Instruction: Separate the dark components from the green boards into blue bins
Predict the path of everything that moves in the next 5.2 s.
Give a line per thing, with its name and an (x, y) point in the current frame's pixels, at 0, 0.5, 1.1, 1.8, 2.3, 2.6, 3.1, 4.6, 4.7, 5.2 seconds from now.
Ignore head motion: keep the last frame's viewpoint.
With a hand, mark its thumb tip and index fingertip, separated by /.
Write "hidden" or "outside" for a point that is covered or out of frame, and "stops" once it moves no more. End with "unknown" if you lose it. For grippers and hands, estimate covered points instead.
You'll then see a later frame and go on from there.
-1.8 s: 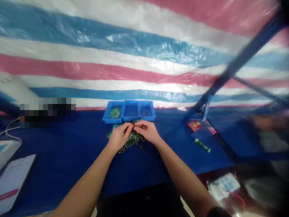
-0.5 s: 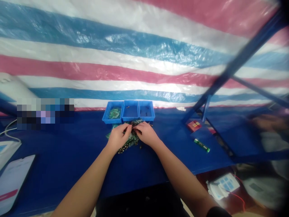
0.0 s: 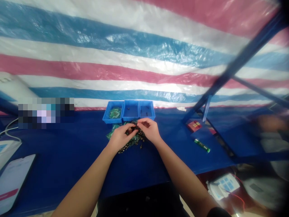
small dark component: (136, 125) (136, 125) (135, 125) (135, 124) (134, 124) (135, 124) (135, 124) (144, 120) (144, 119) (147, 114)
left hand: (136, 131)/(135, 128) (135, 130)/(134, 126) (133, 128)/(134, 127) stops
right hand: (139, 124)/(138, 123) (137, 126)/(139, 123) (137, 126)/(136, 124) (137, 126)/(136, 123) (136, 127)/(136, 124) (137, 126)/(136, 123) (137, 126)/(136, 124) (143, 120)/(144, 119) (145, 119)/(145, 114) (137, 151)/(134, 142)

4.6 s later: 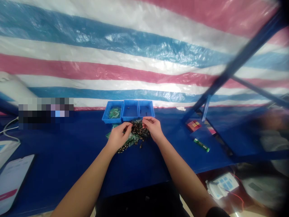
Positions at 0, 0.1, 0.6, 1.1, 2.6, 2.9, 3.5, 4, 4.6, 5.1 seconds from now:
small dark component: (143, 119) (144, 118) (147, 113) (147, 113) hidden hidden hidden hidden hidden hidden
small dark component: hidden hidden hidden (137, 142) (135, 125) stops
right hand: (143, 120)/(143, 118) (144, 119)/(145, 113) (137, 151)/(133, 142) (138, 144)/(138, 142) (138, 127)/(135, 123) (135, 128)/(135, 122) stops

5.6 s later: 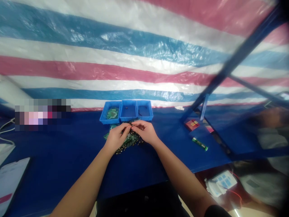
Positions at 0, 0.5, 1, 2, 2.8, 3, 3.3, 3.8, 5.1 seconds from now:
small dark component: (131, 125) (131, 125) (132, 125) (131, 125) (131, 125) (134, 124) (127, 107) (129, 111) (129, 111)

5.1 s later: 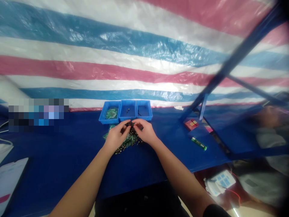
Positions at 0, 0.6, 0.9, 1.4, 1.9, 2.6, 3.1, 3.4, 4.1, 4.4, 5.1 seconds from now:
small dark component: (131, 123) (131, 124) (131, 124) (131, 124) (131, 124) (131, 125) (131, 124) (131, 124) (140, 116) hidden hidden
right hand: (136, 127)/(132, 122) (134, 127)/(132, 124) (134, 126)/(133, 123) (135, 126)/(133, 123) (134, 126)/(133, 123) (134, 127)/(133, 123) (134, 127)/(133, 123) (134, 126)/(133, 123) (142, 119)/(142, 117) (141, 120)/(140, 114) (137, 131)/(132, 131)

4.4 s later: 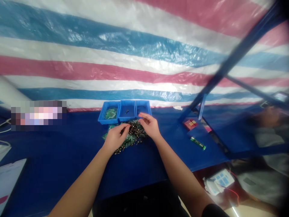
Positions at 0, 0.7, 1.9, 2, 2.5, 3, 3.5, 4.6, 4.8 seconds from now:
right hand: (140, 120)/(140, 114) (137, 131)/(131, 131) (134, 125)/(135, 123) (133, 127)/(134, 124) (130, 129)/(130, 125) stops

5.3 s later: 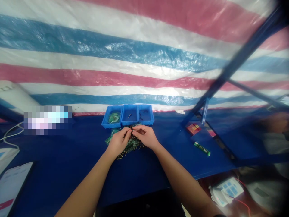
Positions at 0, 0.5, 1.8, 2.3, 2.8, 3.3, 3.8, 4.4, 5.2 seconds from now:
small dark component: (132, 130) (133, 129) (133, 128) (135, 127) (126, 117) hidden hidden hidden hidden
left hand: (131, 132)/(132, 135) (132, 132)/(132, 131) stops
right hand: (133, 133)/(133, 129) (134, 132)/(133, 129) (135, 131)/(133, 128) (136, 129)/(136, 129) (139, 129)/(136, 126) (137, 134)/(135, 128) (138, 130)/(136, 130) stops

